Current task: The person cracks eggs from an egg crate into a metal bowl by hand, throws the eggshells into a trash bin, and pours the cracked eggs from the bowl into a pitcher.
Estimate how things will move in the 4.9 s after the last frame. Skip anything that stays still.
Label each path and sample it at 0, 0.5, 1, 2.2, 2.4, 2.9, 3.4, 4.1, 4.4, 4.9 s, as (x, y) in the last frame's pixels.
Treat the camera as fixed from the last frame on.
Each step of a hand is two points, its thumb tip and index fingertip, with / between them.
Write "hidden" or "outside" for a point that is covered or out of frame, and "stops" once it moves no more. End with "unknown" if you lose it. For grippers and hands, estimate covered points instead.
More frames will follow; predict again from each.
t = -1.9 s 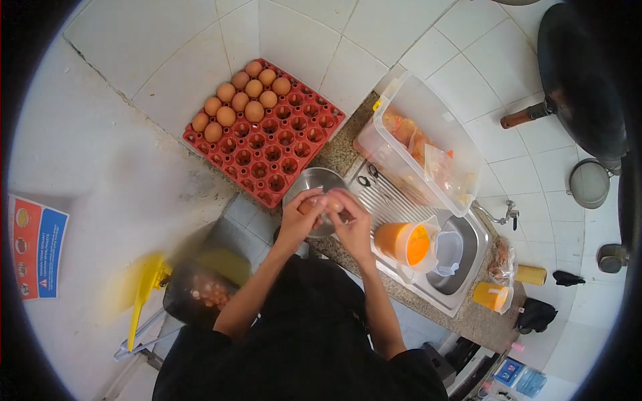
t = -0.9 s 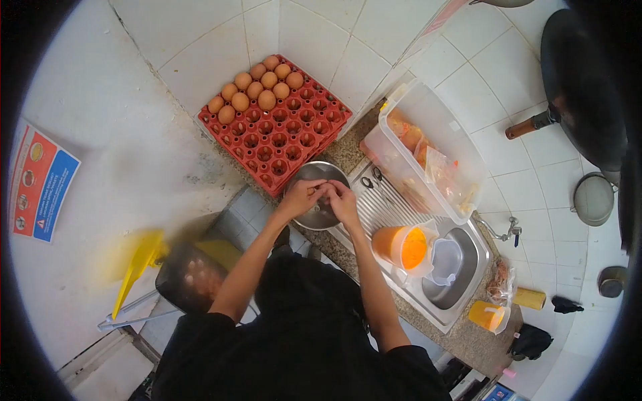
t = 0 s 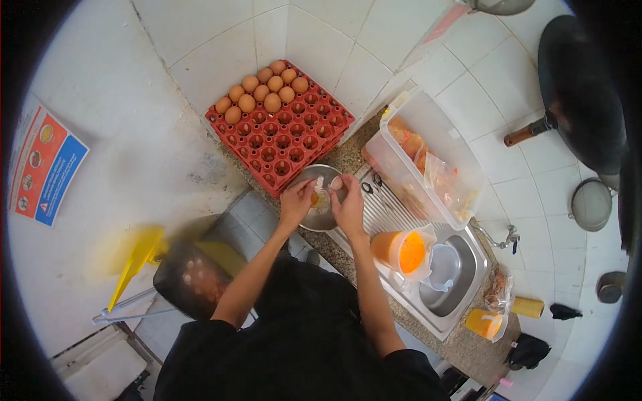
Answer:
brown egg: hidden (194, 228) hidden (306, 207) (312, 201) (315, 195) (313, 200) (309, 208) stops
brown egg: (327, 183) (197, 211) hidden hidden hidden hidden hidden hidden hidden hidden
brown egg: (287, 94) (287, 94) (269, 102) (323, 122) (345, 174) (334, 193) (324, 188) (320, 188) (241, 189) hidden
left hand: (315, 185)/(315, 184) (205, 212)/(193, 207) (197, 271)/(194, 271) (294, 191)/(311, 195) (299, 184)/(316, 189) (329, 192)/(329, 185) (320, 194)/(323, 179) (313, 192)/(318, 189) (242, 189)/(247, 183) (177, 293)/(174, 291)
right hand: (333, 190)/(343, 176) (283, 138)/(285, 122) (260, 105)/(269, 92) (315, 131)/(320, 111) (337, 181)/(349, 164) (340, 191)/(337, 184) (324, 191)/(326, 178) (317, 198)/(326, 180) (293, 159)/(297, 139) (291, 86)/(300, 75)

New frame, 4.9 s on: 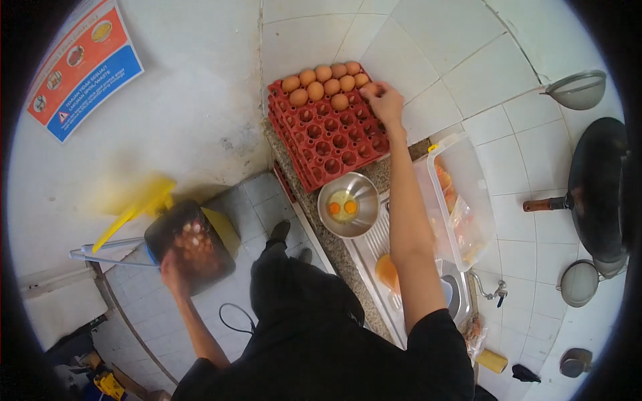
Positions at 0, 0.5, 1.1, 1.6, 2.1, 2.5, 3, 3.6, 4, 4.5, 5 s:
brown egg: (342, 213) (341, 213) (346, 199) (347, 204) (348, 209) (349, 213) (336, 218) (321, 223) (311, 227) (354, 208) hidden
brown egg: (368, 91) (372, 199) (366, 201) (356, 196) (362, 194) (355, 193) (182, 222) hidden hidden hidden hidden
brown egg: (298, 97) (298, 97) (298, 97) (298, 97) (298, 97) (298, 97) (298, 97) (296, 99) (355, 130) (366, 203) (359, 208)
left hand: (173, 255)/(170, 251) (337, 191)/(351, 201) (360, 200)/(362, 189) (352, 200)/(353, 188) (356, 194)/(357, 179) (355, 192)/(360, 196) (185, 218)/(185, 216) (209, 236)/(214, 233) (303, 208)/(320, 213) (351, 188)/(365, 196) (365, 202)/(367, 192)
right hand: (364, 92)/(374, 85) (369, 204)/(379, 194) (371, 202)/(368, 194) (357, 198)/(359, 188) (369, 205)/(375, 193) (362, 202)/(369, 192) (347, 106)/(357, 96) (304, 102)/(293, 89) (349, 137)/(360, 123) (365, 206)/(375, 197) (367, 204)/(365, 196)

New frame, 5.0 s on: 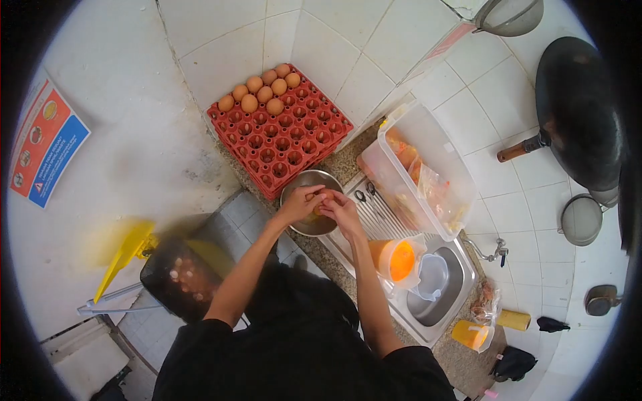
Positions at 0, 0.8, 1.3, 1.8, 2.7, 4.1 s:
brown egg: (323, 204) (325, 191) (236, 182) hidden hidden hidden
brown egg: (249, 103) (249, 103) (249, 103) (246, 104) (331, 196) (317, 195)
left hand: (324, 197)/(325, 186) (319, 195)/(322, 181) (227, 190)/(231, 179) (176, 293)/(173, 298) (320, 186)/(326, 185) (317, 195)/(317, 187)
right hand: (327, 197)/(325, 190) (335, 202)/(335, 184) (263, 199)/(261, 172) (237, 108)/(248, 96) (337, 196)/(334, 192) (320, 197)/(316, 188)

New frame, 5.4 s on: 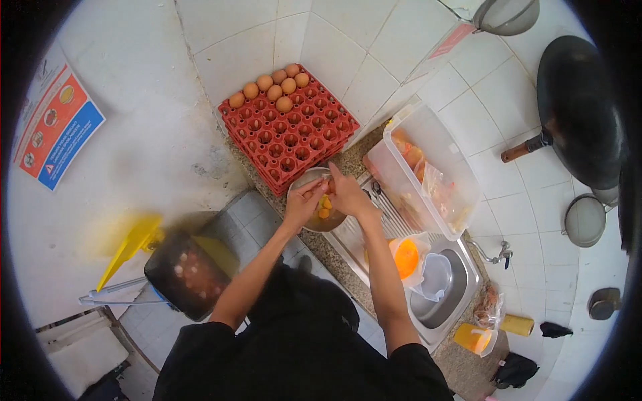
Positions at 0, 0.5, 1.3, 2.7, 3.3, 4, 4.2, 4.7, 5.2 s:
metal bowl: (319, 199) (319, 199) (319, 199) (447, 264) (455, 283) (332, 189) stops
plastic pitcher of cracked eggs: (404, 259) (404, 259) (404, 259) (404, 259) (404, 259) (404, 259) (399, 260) (394, 260) (403, 307)
brown egg: hidden hidden hidden hidden hidden hidden hidden (266, 226) (309, 239)
brown egg: (326, 183) (295, 101) hidden hidden hidden hidden hidden hidden hidden
left hand: (325, 190)/(323, 183) (301, 102)/(301, 98) (168, 282)/(154, 289) (233, 213)/(229, 208) (226, 217)/(221, 213) (222, 232)/(217, 227) (243, 233)/(239, 225) (276, 233)/(279, 224) (321, 246)/(323, 238)
right hand: (333, 193)/(332, 164) (323, 93)/(316, 65) (359, 168)/(372, 159) (447, 298)/(467, 291) (426, 299)/(426, 297) (346, 247)/(363, 246) (405, 283)/(405, 292) (399, 285)/(389, 285) (408, 335)/(403, 334)

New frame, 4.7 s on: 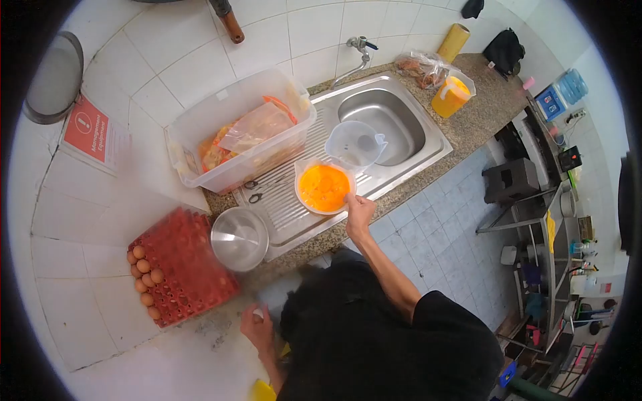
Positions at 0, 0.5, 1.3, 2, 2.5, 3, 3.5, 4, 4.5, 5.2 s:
plastic pitcher of cracked eggs: (324, 187) (375, 196) (477, 121) (473, 119) (467, 130) stops
empty clear plastic pitcher: (354, 146) (354, 146) (354, 146) (354, 146) (346, 151) (292, 191) stops
brown egg: (257, 318) (268, 292) (334, 224) (299, 276) (276, 308) (251, 350) (267, 339) (251, 261) (236, 249) (229, 247)
brown egg: (154, 313) (154, 313) (154, 313) (154, 313) (154, 313) (154, 313) (155, 315) (219, 240) (237, 230) (253, 242)
left hand: (265, 309)/(257, 306) (279, 279)/(271, 277) (338, 210)/(333, 211) (296, 253)/(293, 255) (273, 293)/(275, 292) (237, 357)/(240, 345) (255, 346)/(257, 334) (231, 263)/(243, 249) (220, 246)/(229, 235) (219, 246)/(217, 236)
right hand: (347, 195)/(345, 205) (407, 201)/(403, 206) (490, 129)/(492, 135) (494, 125)/(491, 132) (368, 140)/(368, 133) (195, 262)/(190, 255) (155, 312)/(150, 320) (222, 252)/(210, 238) (233, 224)/(231, 225) (230, 236)/(232, 237)

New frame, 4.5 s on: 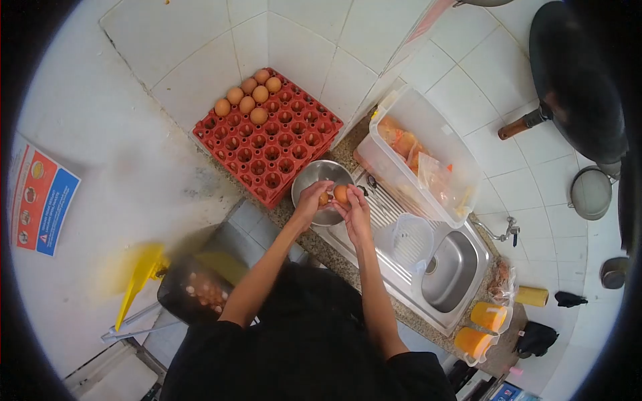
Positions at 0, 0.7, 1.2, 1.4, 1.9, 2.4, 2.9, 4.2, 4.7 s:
brown egg: (341, 193) (333, 211) (328, 196) (325, 187) (319, 167) hidden hidden hidden hidden
brown egg: (222, 107) (222, 107) (222, 107) (222, 107) (222, 107) (222, 107) (229, 115) (337, 196) (332, 186)
left hand: (321, 182)/(332, 185) (320, 180)/(327, 174) (324, 189)/(329, 177) (321, 188)/(330, 177) (303, 156)/(316, 156) (168, 288)/(164, 287) (235, 246)/(233, 231) (331, 191)/(334, 185) (330, 193)/(334, 179)
right hand: (350, 190)/(345, 186) (334, 189)/(330, 189) (330, 187)/(328, 180) (335, 192)/(333, 181) (350, 164)/(353, 161) (230, 120)/(223, 109) (223, 128)/(221, 110) (341, 190)/(336, 185) (333, 190)/(332, 178)

